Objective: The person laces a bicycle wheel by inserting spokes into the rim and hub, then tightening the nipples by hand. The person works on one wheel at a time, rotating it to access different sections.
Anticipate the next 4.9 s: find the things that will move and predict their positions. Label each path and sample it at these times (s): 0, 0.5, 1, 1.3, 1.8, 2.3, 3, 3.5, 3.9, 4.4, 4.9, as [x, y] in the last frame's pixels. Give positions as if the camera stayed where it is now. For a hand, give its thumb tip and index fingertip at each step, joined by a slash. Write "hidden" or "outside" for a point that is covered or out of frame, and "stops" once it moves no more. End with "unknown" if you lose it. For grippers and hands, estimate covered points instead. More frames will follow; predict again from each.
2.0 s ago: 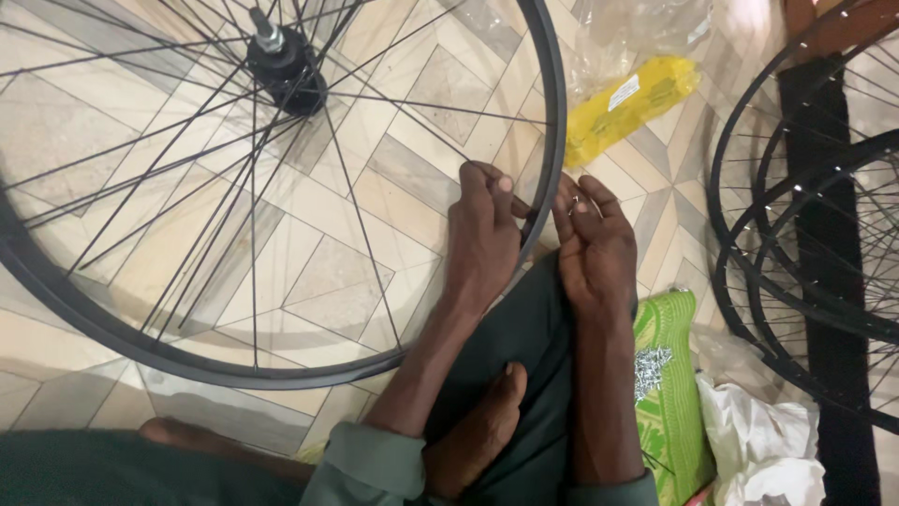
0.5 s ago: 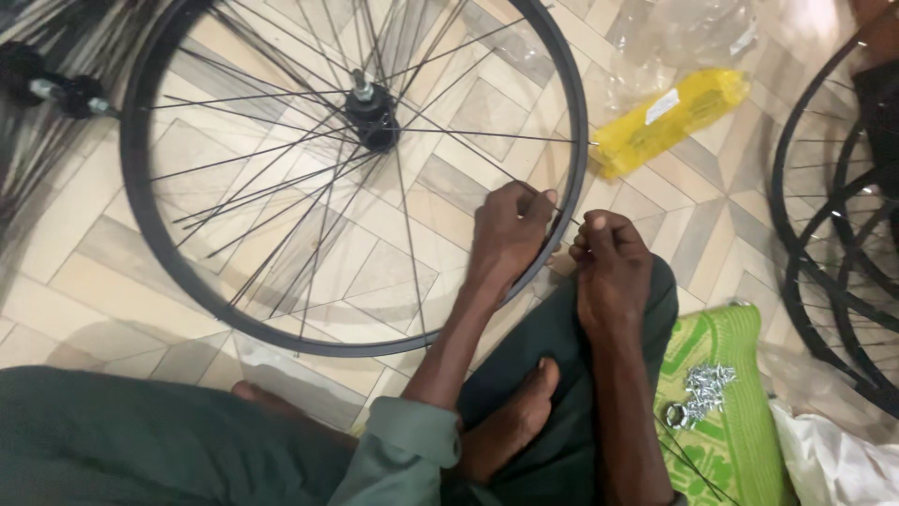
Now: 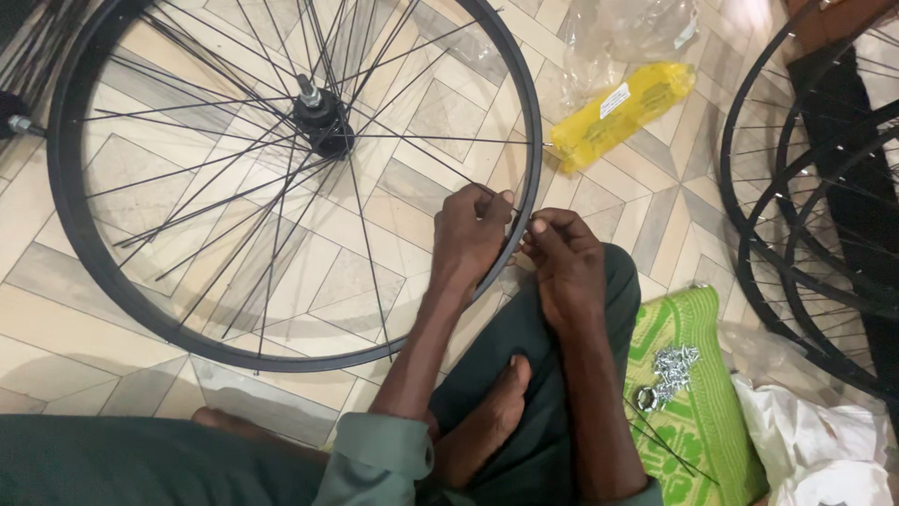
black spoked bicycle wheel: [298, 129] [300, 130] [302, 135] [315, 139] [313, 98] [314, 82] [306, 79] stops
left hand: [510, 193]/[505, 217] [505, 191]/[502, 213] [500, 187]/[495, 206] [440, 190]/[433, 175] [317, 136]/[305, 126] [379, 263]/[353, 248] [425, 216]/[413, 224] [428, 216]/[408, 220] stops
right hand: [540, 225]/[539, 221] [543, 218]/[542, 213] [553, 209]/[531, 211] [515, 218]/[505, 215] [514, 199]/[500, 200] [499, 199]/[490, 186] [518, 215]/[498, 223] [459, 262]/[441, 275] [453, 265]/[434, 287] [451, 263]/[440, 271] [449, 266]/[429, 288]

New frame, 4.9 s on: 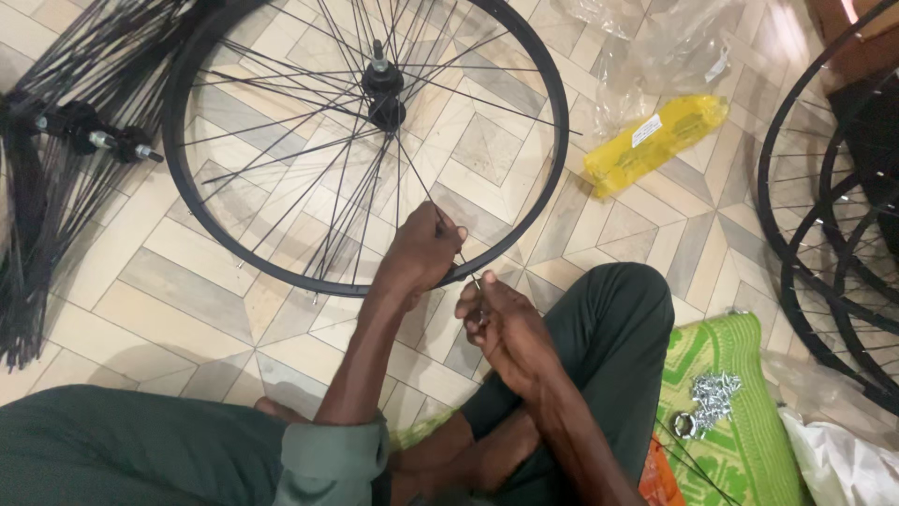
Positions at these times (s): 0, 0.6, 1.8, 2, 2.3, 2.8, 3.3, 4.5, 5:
black spoked bicycle wheel: [367, 110] [367, 114] [365, 120] [367, 118] [367, 119] [365, 119] [367, 124] [383, 137] [378, 135]
left hand: [465, 229]/[449, 235] [465, 229]/[449, 235] [462, 228]/[445, 235] [463, 229]/[447, 235] [462, 227]/[446, 238] [458, 222]/[450, 239] [447, 232]/[432, 235] [297, 257]/[285, 246] [308, 306]/[324, 307]
right hand: [486, 277]/[467, 298] [475, 282]/[475, 291] [462, 292]/[465, 303] [477, 289]/[464, 299] [472, 287]/[467, 293] [479, 287]/[474, 289] [494, 252]/[484, 255] [514, 236]/[509, 243] [507, 240]/[502, 248]

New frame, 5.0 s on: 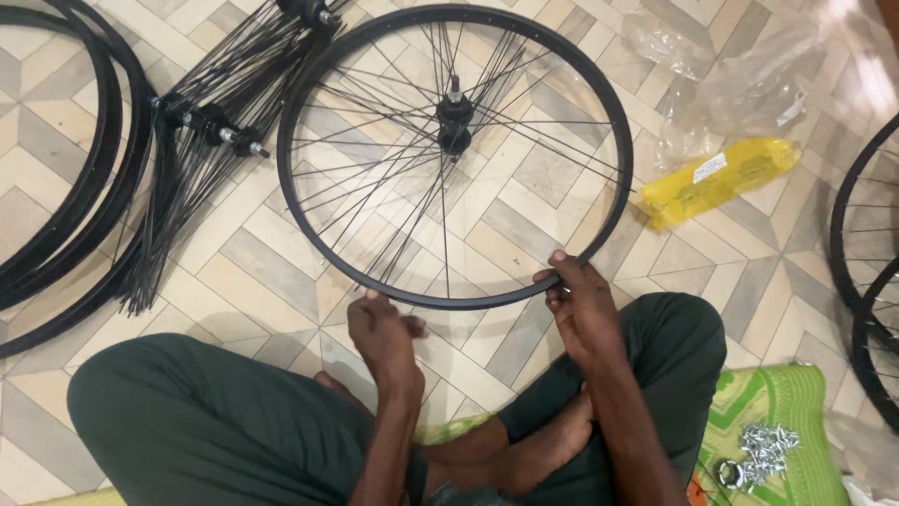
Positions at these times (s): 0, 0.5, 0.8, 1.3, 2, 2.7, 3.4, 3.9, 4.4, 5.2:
left hand: [373, 293]/[386, 297] [364, 296]/[369, 298] [364, 290]/[362, 284] [357, 293]/[364, 297] [315, 250]/[333, 269] [313, 255]/[310, 251] [303, 251]/[309, 255] [304, 249]/[311, 247] [278, 192]/[282, 197] [264, 189]/[275, 190]

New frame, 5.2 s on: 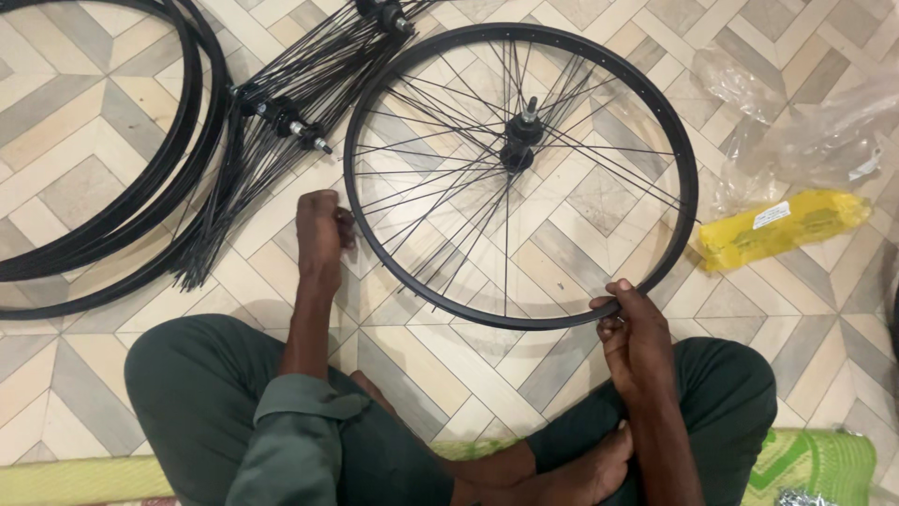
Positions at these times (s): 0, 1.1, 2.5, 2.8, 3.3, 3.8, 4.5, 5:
left hand: [329, 184]/[337, 186] [341, 159]/[349, 163] [337, 172]/[340, 186] [340, 187]/[343, 184] [350, 155]/[357, 158] [350, 164]/[355, 173] [350, 159]/[352, 157] [353, 157]/[347, 165]
right hand: [625, 285]/[609, 288] [636, 280]/[622, 283] [667, 271]/[647, 274] [665, 272]/[644, 276] [694, 256]/[673, 262] [688, 248]/[670, 257] stops

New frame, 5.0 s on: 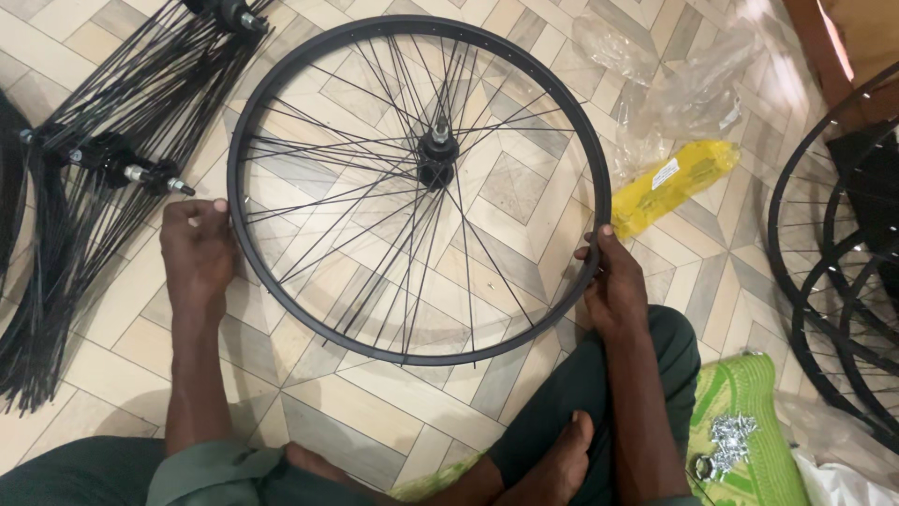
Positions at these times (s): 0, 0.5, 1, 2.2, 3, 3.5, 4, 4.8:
black spoked bicycle wheel: [420, 183] [421, 182] [422, 182] [428, 183] [434, 185] [442, 190] stops
left hand: [222, 198]/[217, 207] [210, 205]/[202, 208] [215, 214]/[205, 200] [188, 208]/[191, 207] [413, 236]/[408, 221] [428, 211]/[413, 168] [427, 145]/[410, 111] [523, 180]/[441, 194]
right hand: [608, 228]/[589, 236] [607, 229]/[587, 237] [606, 229]/[585, 237] [598, 251]/[585, 251] [594, 278]/[570, 297] [584, 278]/[567, 296] [588, 275]/[572, 289] [616, 272]/[577, 287]

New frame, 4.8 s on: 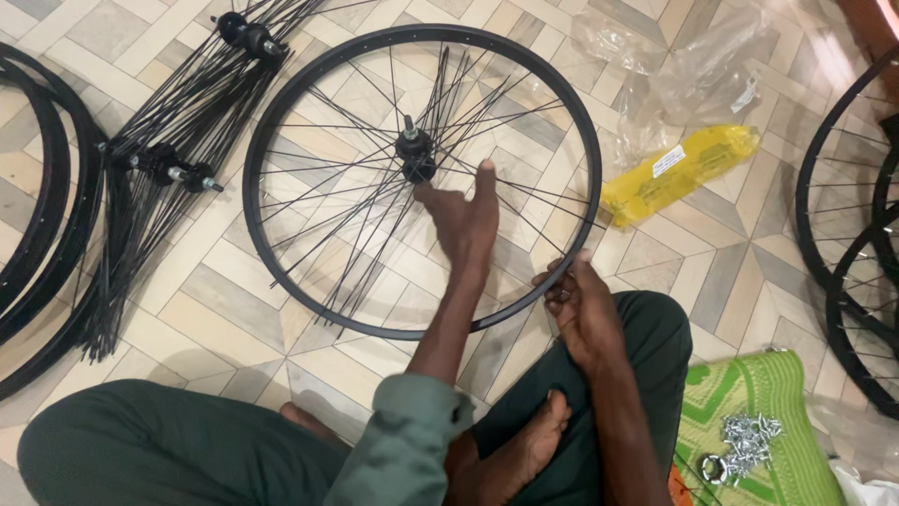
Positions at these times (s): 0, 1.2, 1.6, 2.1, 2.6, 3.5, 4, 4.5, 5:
black spoked bicycle wheel: [423, 174] [434, 172] [433, 175] [434, 175] [431, 178] [409, 180] [412, 181] [406, 177] [399, 181]
left hand: [488, 166]/[420, 183] [457, 180]/[443, 174] [486, 241]/[486, 217] [491, 213]/[439, 214] [507, 231]/[472, 230] [558, 236]/[560, 253] [525, 259]/[521, 257] [546, 237]/[547, 261] [543, 224]/[555, 244]
right hand: [587, 252]/[552, 269] [564, 260]/[573, 235] [565, 256]/[576, 231] [562, 257]/[575, 230] [579, 243]/[575, 229] [602, 251]/[601, 241] [588, 257]/[588, 244] [587, 258]/[588, 250] [594, 262]/[604, 242]

